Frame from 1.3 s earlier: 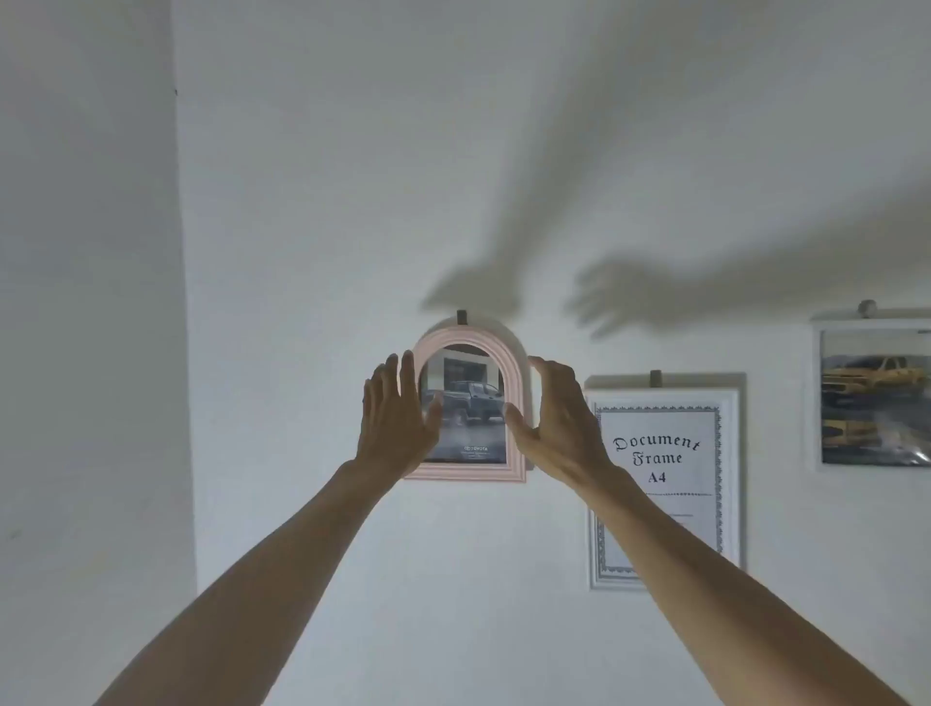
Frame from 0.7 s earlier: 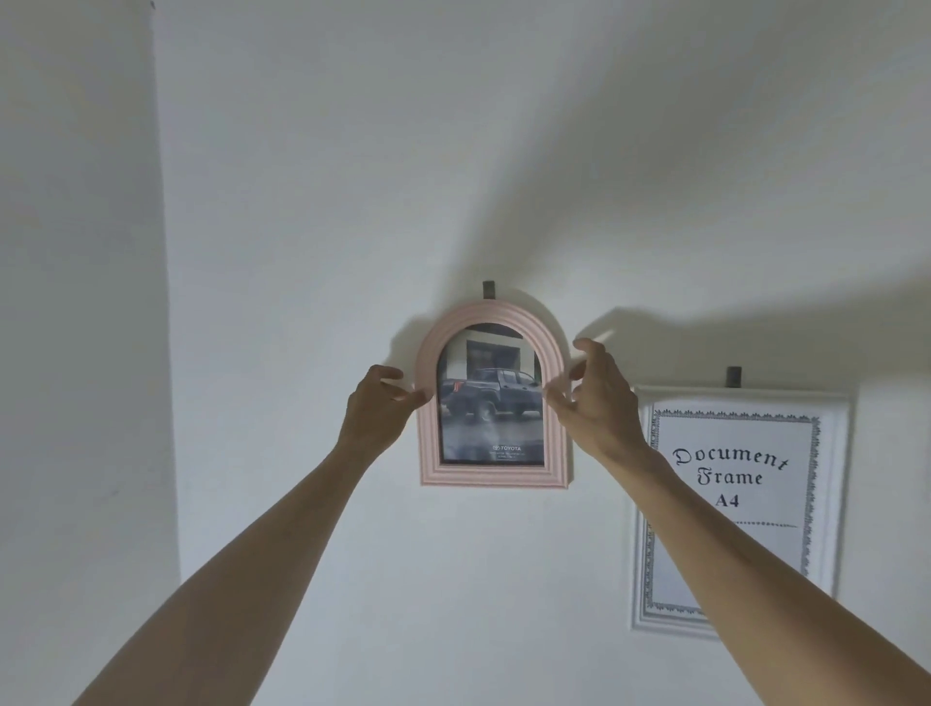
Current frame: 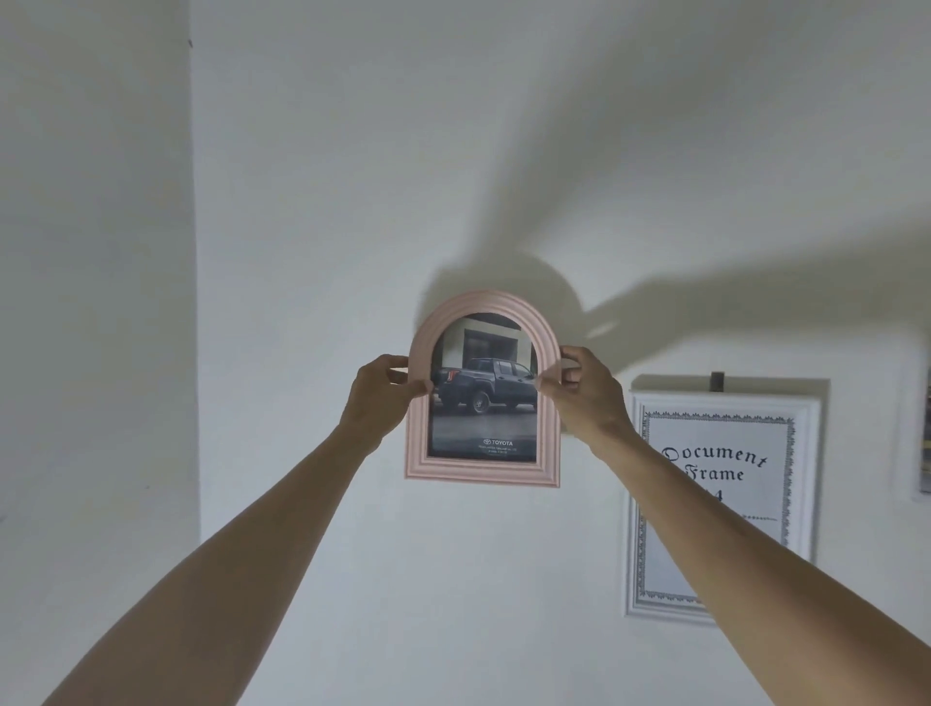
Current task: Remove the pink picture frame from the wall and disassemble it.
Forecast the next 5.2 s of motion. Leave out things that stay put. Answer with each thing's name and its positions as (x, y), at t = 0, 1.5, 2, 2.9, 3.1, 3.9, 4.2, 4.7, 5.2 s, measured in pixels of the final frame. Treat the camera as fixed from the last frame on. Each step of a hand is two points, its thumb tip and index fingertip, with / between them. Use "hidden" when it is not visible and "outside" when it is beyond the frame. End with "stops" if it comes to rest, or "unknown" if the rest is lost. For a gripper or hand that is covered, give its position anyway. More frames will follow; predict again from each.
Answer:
pink arched picture frame: (483, 390) outside outside outside outside outside outside outside outside
arched dark pickup picture with whitish back: (483, 389) hidden hidden hidden hidden hidden outside outside outside
left hand: (432, 383)/(417, 367) outside outside outside outside outside outside outside outside
right hand: (540, 379)/(551, 356) outside outside outside outside outside outside outside outside

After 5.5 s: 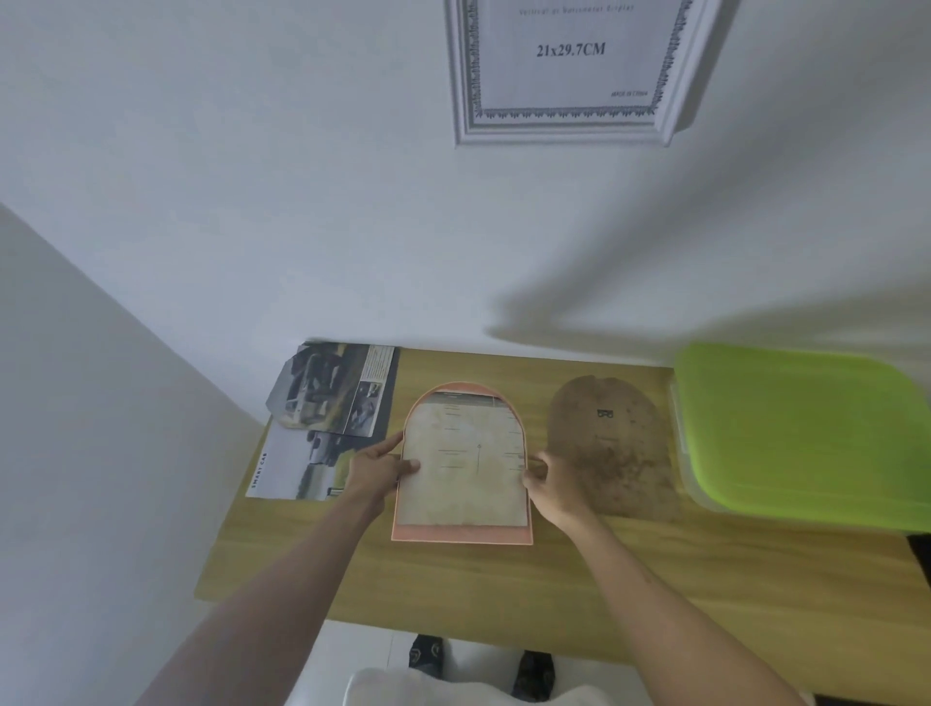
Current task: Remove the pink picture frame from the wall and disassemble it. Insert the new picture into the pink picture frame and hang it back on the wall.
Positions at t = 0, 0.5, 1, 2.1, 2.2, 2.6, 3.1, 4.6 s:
pink arched picture frame: (464, 466) (450, 461) stops
arched dark pickup picture with whitish back: (464, 461) (414, 445) (397, 449) (462, 496) (509, 518) (739, 623) (863, 656) (631, 576)
left hand: (419, 470)/(403, 439) (416, 467)/(397, 436) (424, 484)/(398, 442) (456, 486)/(460, 460) (487, 504)/(490, 476) (619, 590)/(630, 568) (694, 607)/(692, 554) (323, 445)/(320, 420)
right hand: (526, 472)/(525, 457) (505, 485)/(502, 459) (467, 482)/(498, 473) (560, 502)/(573, 477) (594, 521)/(606, 497) (753, 614)/(766, 586) (811, 620)/(823, 581) (376, 443)/(384, 414)

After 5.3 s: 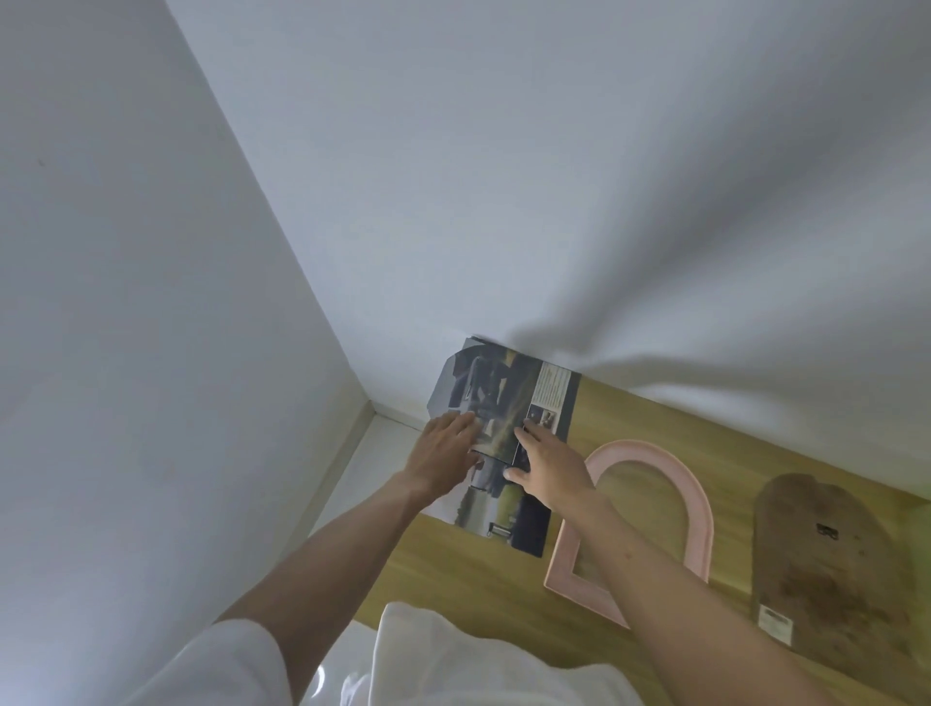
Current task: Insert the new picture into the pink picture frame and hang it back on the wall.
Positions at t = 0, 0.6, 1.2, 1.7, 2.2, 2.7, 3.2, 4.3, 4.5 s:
stained brown arched backing board: (832, 579) (832, 579) (832, 579) (832, 579) (832, 579) (832, 579) (832, 579) (825, 578) (799, 560)
arched car brochure cutout: (495, 403) (510, 410) (629, 406) (656, 518) (644, 543) (641, 540) (645, 538) (653, 540) (653, 540)
left hand: (481, 449)/(481, 417) (505, 435)/(510, 428) (564, 393)/(554, 368) (592, 505)/(591, 466) (585, 542)/(585, 503) (589, 532)/(581, 511) (598, 530)/(585, 508) (812, 614)/(776, 586) (788, 597)/(754, 560)
right hand: (507, 465)/(517, 424) (537, 446)/(536, 425) (688, 443)/(702, 418) (712, 551)/(730, 515) (688, 579)/(713, 539) (686, 572)/(708, 533) (688, 569)/(713, 530) (878, 651)/(920, 652) (867, 626)/(893, 612)

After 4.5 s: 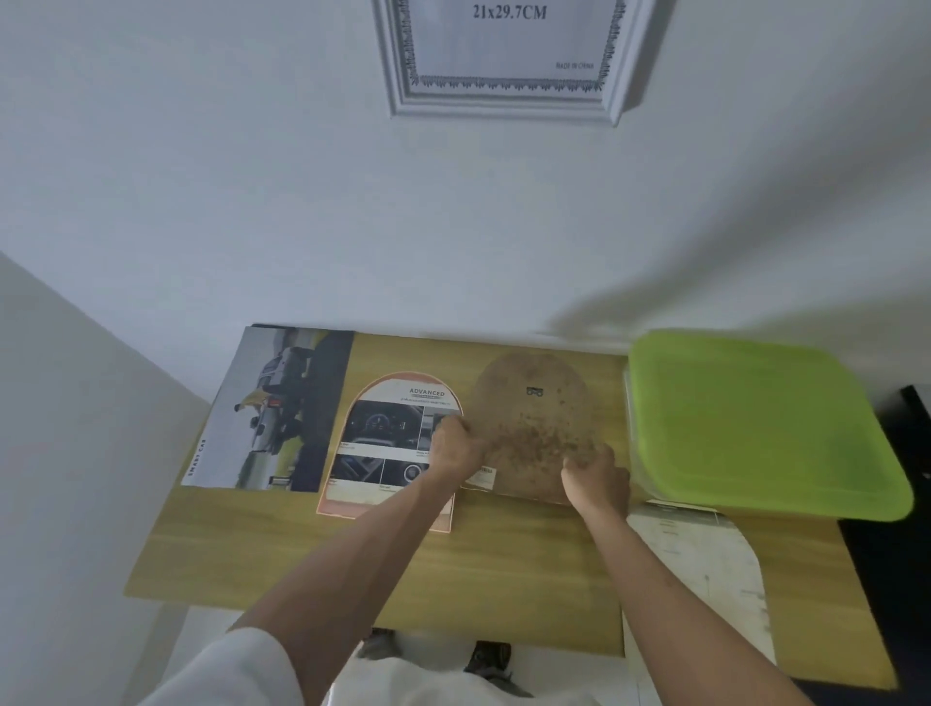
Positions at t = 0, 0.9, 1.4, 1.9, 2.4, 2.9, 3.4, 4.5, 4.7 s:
pink arched picture frame: (396, 451) (396, 451) (396, 451) (396, 451) (396, 451) (391, 454) (403, 440) (188, 208) (88, 46)
stained brown arched backing board: (531, 428) (401, 447) (400, 458) (402, 459) (400, 460) (396, 455) (410, 439) hidden hidden
arched car brochure cutout: (393, 445) hidden hidden hidden hidden hidden hidden (207, 193) (110, 37)
left hand: (490, 453)/(476, 435) (335, 470)/(338, 439) (326, 476)/(333, 467) (347, 456)/(376, 390) (354, 475)/(391, 387) (340, 443)/(336, 421) (346, 430)/(347, 411) (122, 162)/(3, 7) outside
right hand: (568, 459)/(596, 445) (425, 498)/(461, 457) (423, 507)/(456, 471) (423, 510)/(434, 403) (422, 507)/(428, 396) (424, 472)/(448, 434) (450, 452)/(464, 436) (240, 10)/outside outside

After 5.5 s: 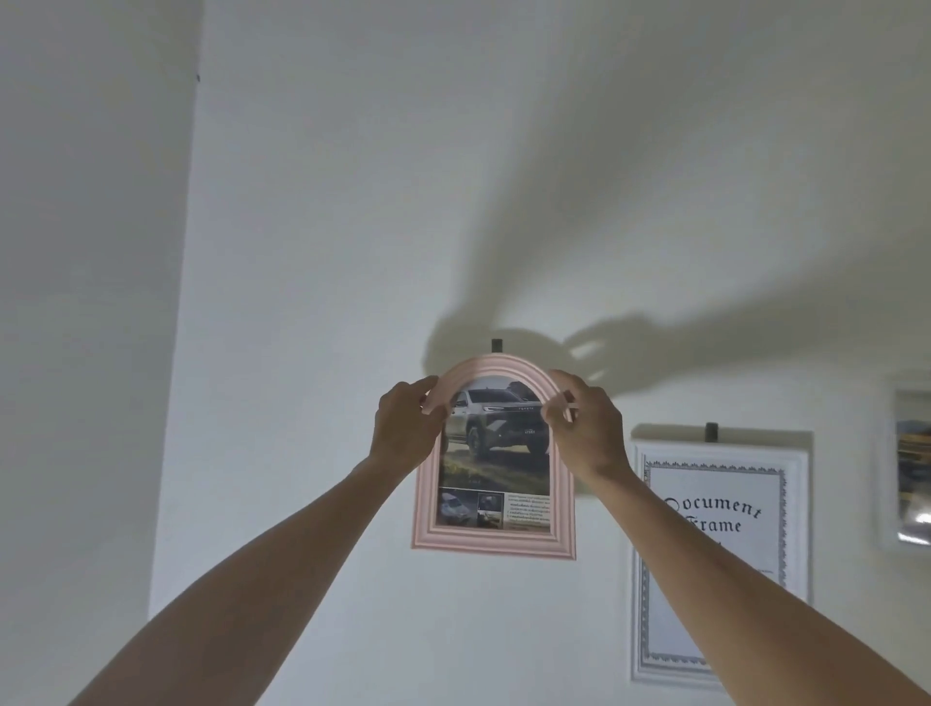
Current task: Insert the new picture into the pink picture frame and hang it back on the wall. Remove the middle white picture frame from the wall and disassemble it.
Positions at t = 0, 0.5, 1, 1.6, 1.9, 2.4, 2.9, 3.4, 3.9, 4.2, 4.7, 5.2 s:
white rectangular document frame: (720, 565) (720, 565) (720, 565) (720, 565) (720, 565) (712, 557) (712, 606) outside outside outside outside outside
white "Document Frame A4" paper sheet: (716, 565) (716, 565) (716, 565) (716, 565) (716, 565) (705, 558) (698, 603) outside outside hidden hidden hidden
left hand: (444, 402)/(441, 379) (443, 400)/(444, 387) (445, 403)/(436, 379) (558, 416)/(531, 375) (649, 470)/(610, 428) (646, 537)/(644, 518) (640, 579)/(636, 558) outside outside outside outside outside
right hand: (552, 405)/(549, 375) (541, 409)/(538, 375) (541, 420)/(544, 381) (669, 417)/(696, 385) (786, 471)/(826, 434) (803, 544)/(807, 519) (811, 583)/(805, 553) outside outside outside outside outside

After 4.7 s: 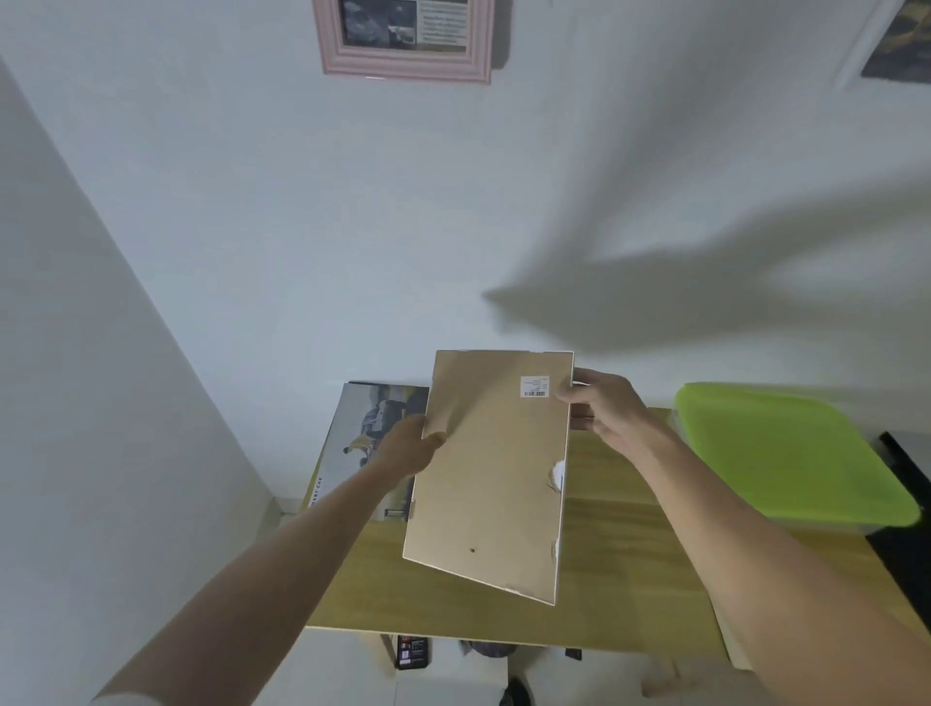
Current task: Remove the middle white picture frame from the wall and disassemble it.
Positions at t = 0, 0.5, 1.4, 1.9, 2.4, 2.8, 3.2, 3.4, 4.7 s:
white rectangular document frame: (492, 472) (497, 483) (493, 493) stops
tan rectangular backing board: (492, 472) (497, 484) (491, 495) (490, 495) (494, 486) (530, 482) (603, 482) (614, 481) (623, 483)
left hand: (442, 434)/(431, 424) (434, 462)/(442, 453) (444, 482)/(440, 478) (434, 495)/(434, 501) (445, 496)/(437, 485) (477, 476)/(478, 474) (557, 482)/(556, 482) (571, 481)/(567, 473) (523, 479)/(511, 454)
right hand: (557, 397)/(549, 380) (556, 441)/(540, 422) (555, 480)/(548, 471) (545, 508)/(541, 502) (544, 509)/(547, 495) (580, 500)/(583, 492) (642, 505)/(656, 482) (652, 503)/(662, 483) (584, 484)/(587, 462)

